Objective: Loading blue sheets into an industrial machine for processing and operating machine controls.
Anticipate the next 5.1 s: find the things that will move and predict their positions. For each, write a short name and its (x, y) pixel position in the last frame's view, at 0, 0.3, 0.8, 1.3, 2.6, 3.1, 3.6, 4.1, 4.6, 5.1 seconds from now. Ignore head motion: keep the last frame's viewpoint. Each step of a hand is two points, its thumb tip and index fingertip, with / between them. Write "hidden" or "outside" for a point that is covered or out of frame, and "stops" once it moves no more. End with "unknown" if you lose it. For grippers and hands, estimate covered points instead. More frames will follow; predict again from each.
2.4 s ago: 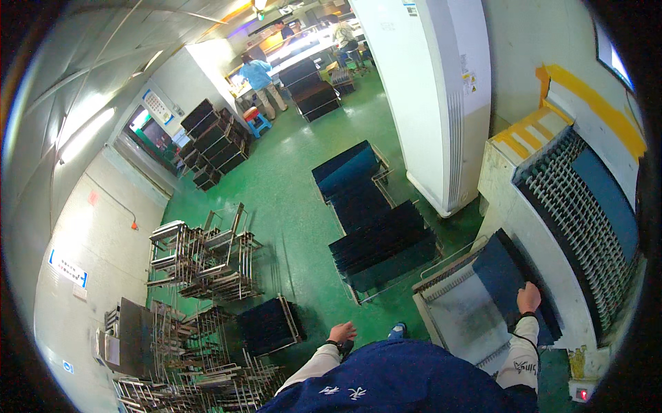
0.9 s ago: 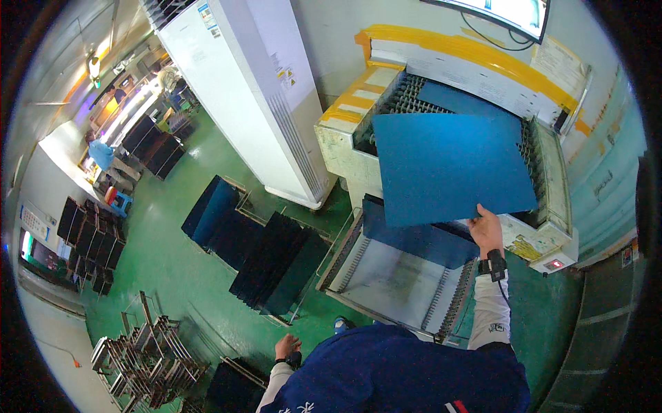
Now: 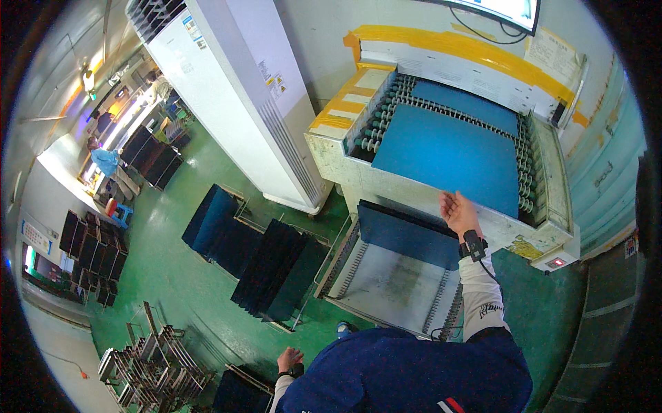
blue sheet: (451, 157) (452, 156) (453, 149) (454, 147) (396, 145) stops
blue sheet: (412, 233) (412, 233) (412, 233) (412, 233) (405, 236) (401, 237) stops
left hand: (287, 347)/(293, 348) (289, 347)/(294, 349) (288, 350)/(294, 351) (291, 352)/(295, 352) (292, 350)/(297, 350) (299, 354)/(303, 355) (297, 350)/(302, 350) (296, 353)/(301, 354) stops
right hand: (459, 191)/(446, 193) (457, 181)/(450, 184) (450, 183)/(459, 170) (452, 179)/(461, 165) (416, 232)/(418, 225) (421, 234)/(424, 229) stops

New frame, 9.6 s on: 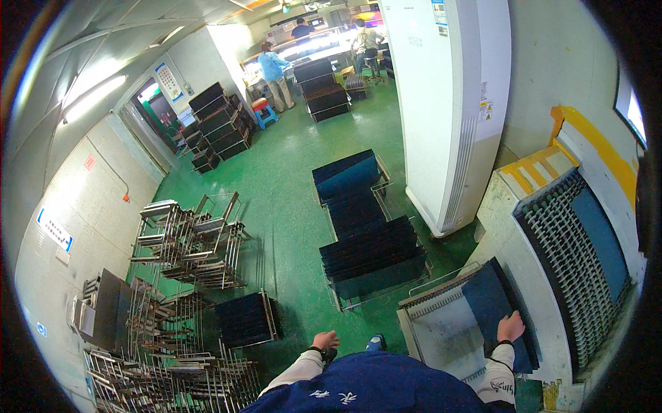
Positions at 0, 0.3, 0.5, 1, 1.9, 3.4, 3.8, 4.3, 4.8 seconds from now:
blue sheet: (498, 310) (498, 310) (498, 310) (497, 312) (550, 289) (596, 259) stops
right hand: (509, 318)/(515, 316) (509, 318)/(515, 316) (509, 318)/(514, 315) (507, 319)/(513, 316) (558, 333)/(567, 327) (572, 296)/(567, 294) (571, 294)/(565, 293) (518, 317)/(522, 315) (510, 322)/(516, 320)

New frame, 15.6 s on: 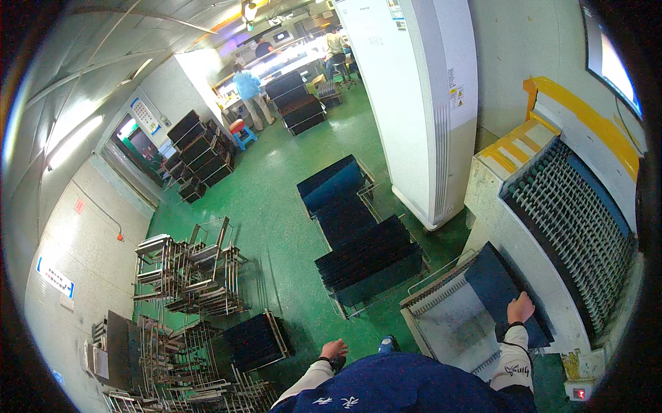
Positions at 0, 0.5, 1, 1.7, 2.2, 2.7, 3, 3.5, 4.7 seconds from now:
blue sheet: (505, 293) (504, 293) (513, 296) (575, 243) (591, 224) (590, 217) (590, 217) (590, 217) hidden
blue sheet: hidden hidden hidden (519, 295) (519, 295) (519, 295) (519, 295) (512, 294) (580, 242)
right hand: (517, 301)/(523, 297) (517, 300)/(522, 297) (519, 299)/(525, 295) (585, 284)/(585, 281) (586, 253)/(581, 254) (548, 262)/(541, 266) (519, 291)/(524, 285) (513, 296)/(517, 297) (555, 306)/(555, 306)

